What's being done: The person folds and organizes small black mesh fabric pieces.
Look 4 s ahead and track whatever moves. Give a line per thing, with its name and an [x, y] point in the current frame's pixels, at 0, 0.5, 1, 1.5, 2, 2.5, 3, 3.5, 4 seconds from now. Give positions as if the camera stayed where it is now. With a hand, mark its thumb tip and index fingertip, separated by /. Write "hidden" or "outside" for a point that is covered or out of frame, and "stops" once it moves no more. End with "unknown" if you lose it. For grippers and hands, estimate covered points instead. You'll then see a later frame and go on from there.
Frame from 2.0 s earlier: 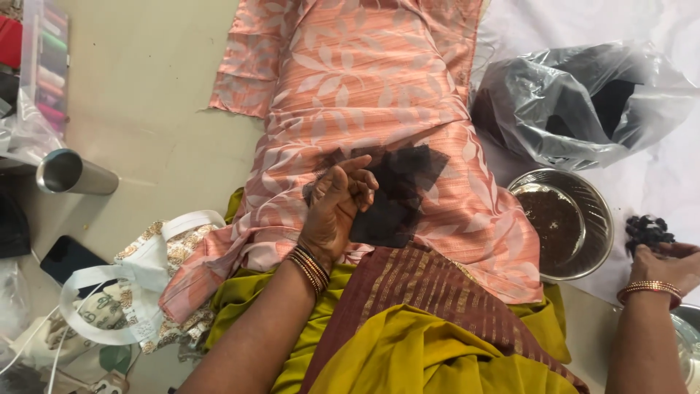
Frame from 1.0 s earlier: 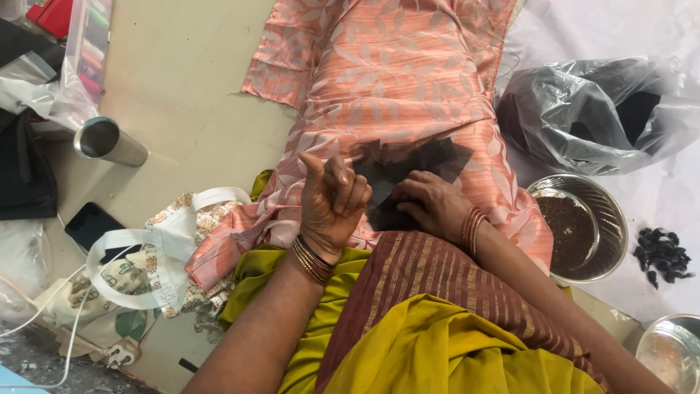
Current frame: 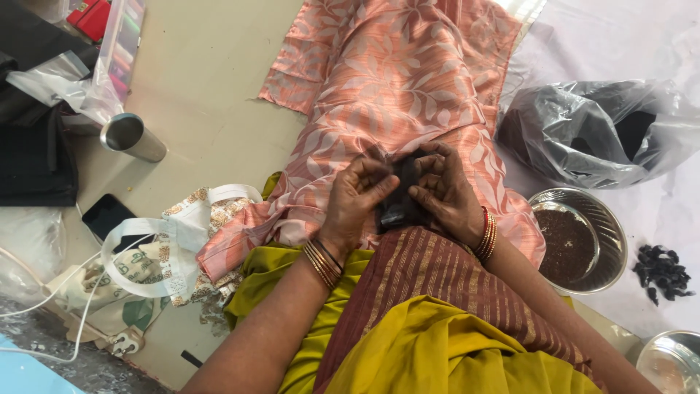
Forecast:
small black mesh fabric square: [400, 175] [393, 181] [407, 182] [411, 194] [417, 197] [424, 198] [425, 193] [423, 201] [426, 204]
left hand: [393, 182]/[387, 171] [383, 171]/[379, 169] [401, 186]/[402, 177] [411, 195]/[406, 193] [416, 202]/[411, 195] [424, 202]/[420, 197] [426, 199]/[423, 186] [427, 203]/[436, 196] [430, 206]/[437, 200]
right hand: [413, 192]/[424, 146] [423, 188]/[432, 143] [423, 196]/[417, 165] [423, 206]/[421, 194] [430, 201]/[430, 197] [446, 201]/[436, 196] [445, 199]/[438, 201] [436, 208]/[434, 206] [440, 207]/[437, 203]

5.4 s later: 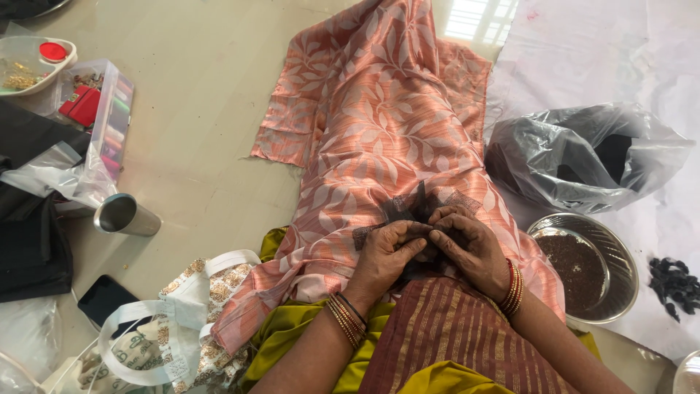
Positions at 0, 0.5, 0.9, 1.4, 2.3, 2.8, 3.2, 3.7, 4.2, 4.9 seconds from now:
small black mesh fabric square: [420, 235] [421, 237] [422, 238] [422, 240] [408, 239] [414, 237] [418, 240] [423, 244] [425, 246] [428, 249]
left hand: [425, 241]/[432, 232] [426, 244]/[432, 233] [427, 245]/[433, 234] [424, 243]/[430, 234] [406, 228]/[414, 214] [413, 235]/[422, 214] [418, 239]/[429, 221] [425, 252]/[437, 234] stops
right hand: [435, 237]/[430, 233] [434, 239]/[431, 235] [442, 238]/[437, 236] [452, 232]/[438, 231] [546, 277]/[569, 255] [554, 269]/[559, 264] [569, 246]/[570, 241] [439, 240]/[433, 231] [442, 236]/[432, 229] [441, 245]/[427, 230]

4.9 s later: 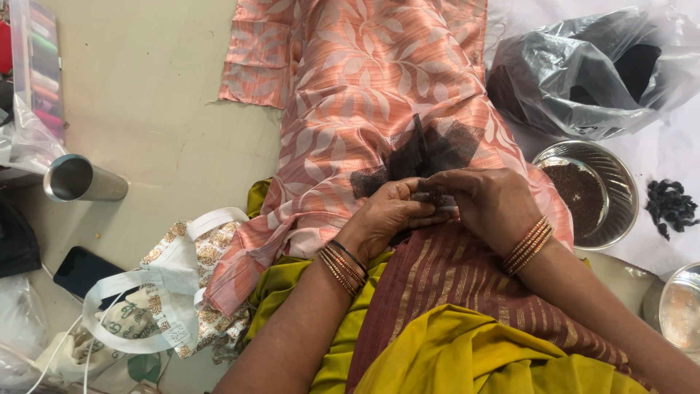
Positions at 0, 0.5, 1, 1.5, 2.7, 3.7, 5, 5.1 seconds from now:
right hand: [452, 197]/[435, 181] [459, 183]/[443, 173] [591, 176]/[585, 169] [501, 180]/[493, 170] [473, 203]/[462, 198] [462, 210]/[453, 200] [449, 202]/[456, 194] [451, 202]/[457, 193]

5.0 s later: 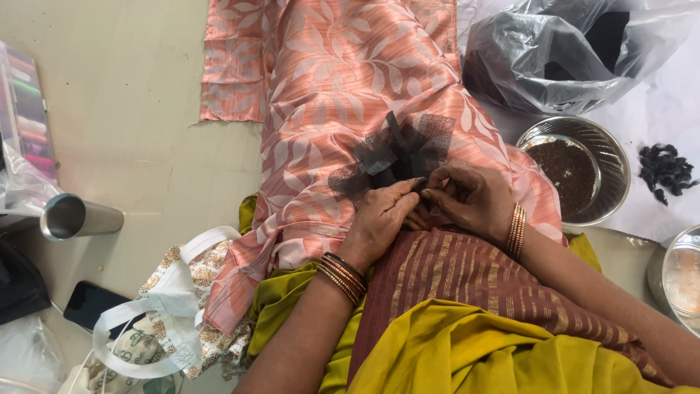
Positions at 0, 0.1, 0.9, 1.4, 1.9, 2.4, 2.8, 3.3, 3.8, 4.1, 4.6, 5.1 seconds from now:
small black mesh fabric square: [420, 187] [420, 187] [416, 189] [414, 188] [419, 190] [419, 192] [418, 194] [420, 195] [426, 196] stops
left hand: [415, 195]/[429, 186] [419, 196]/[432, 189] [415, 198]/[427, 191] [412, 195]/[423, 188] [415, 194]/[420, 189] [414, 188]/[412, 190] [415, 194]/[417, 193] [416, 198]/[418, 194] stops
right hand: [428, 195]/[434, 186] [429, 195]/[435, 185] [426, 200]/[430, 187] [427, 200]/[427, 186] [428, 197]/[428, 171] [430, 193]/[433, 183] [431, 195]/[430, 186] [431, 196]/[428, 184] [433, 194]/[432, 187] [432, 199]/[423, 188] [431, 209]/[432, 201] [432, 198]/[435, 194]

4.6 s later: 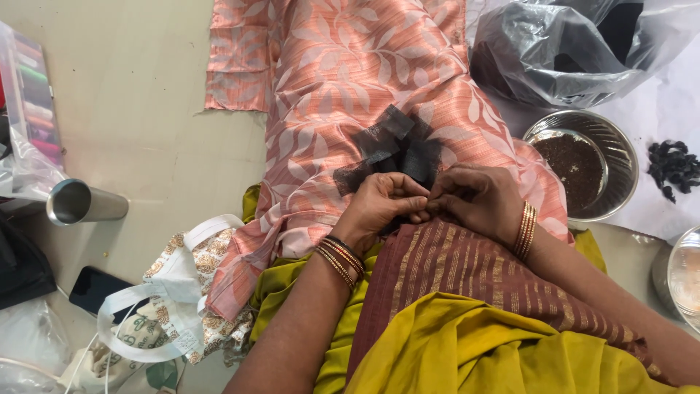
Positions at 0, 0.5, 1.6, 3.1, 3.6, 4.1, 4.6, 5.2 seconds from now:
right hand: [436, 204]/[437, 196] [438, 193]/[440, 188] [437, 211]/[428, 178] [439, 216]/[447, 206] [447, 208]/[433, 212] [438, 220]/[405, 182] [440, 207]/[426, 155] [447, 186]/[451, 134]

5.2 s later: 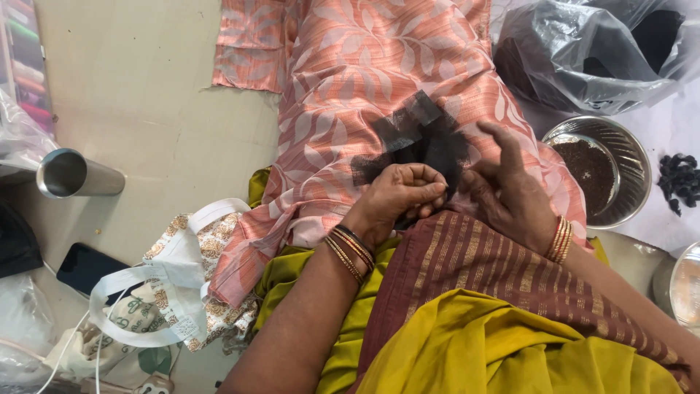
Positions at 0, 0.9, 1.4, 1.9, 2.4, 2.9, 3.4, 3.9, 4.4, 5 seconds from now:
left hand: [440, 186]/[443, 188] [448, 192]/[447, 190] [442, 191]/[444, 194] [447, 194]/[444, 193] [457, 193]/[453, 191] [446, 182]/[446, 182] [448, 184]/[446, 186] [449, 192]/[448, 188] [454, 189]/[451, 183] [447, 182]/[448, 176]
right hand: [466, 183]/[475, 130] [464, 187]/[456, 204] [460, 200]/[465, 163] [457, 193]/[482, 159] [465, 187]/[486, 162] [467, 179]/[474, 161] [464, 188]/[474, 154] [465, 178]/[498, 153] [466, 182]/[487, 164] [465, 187]/[495, 163]

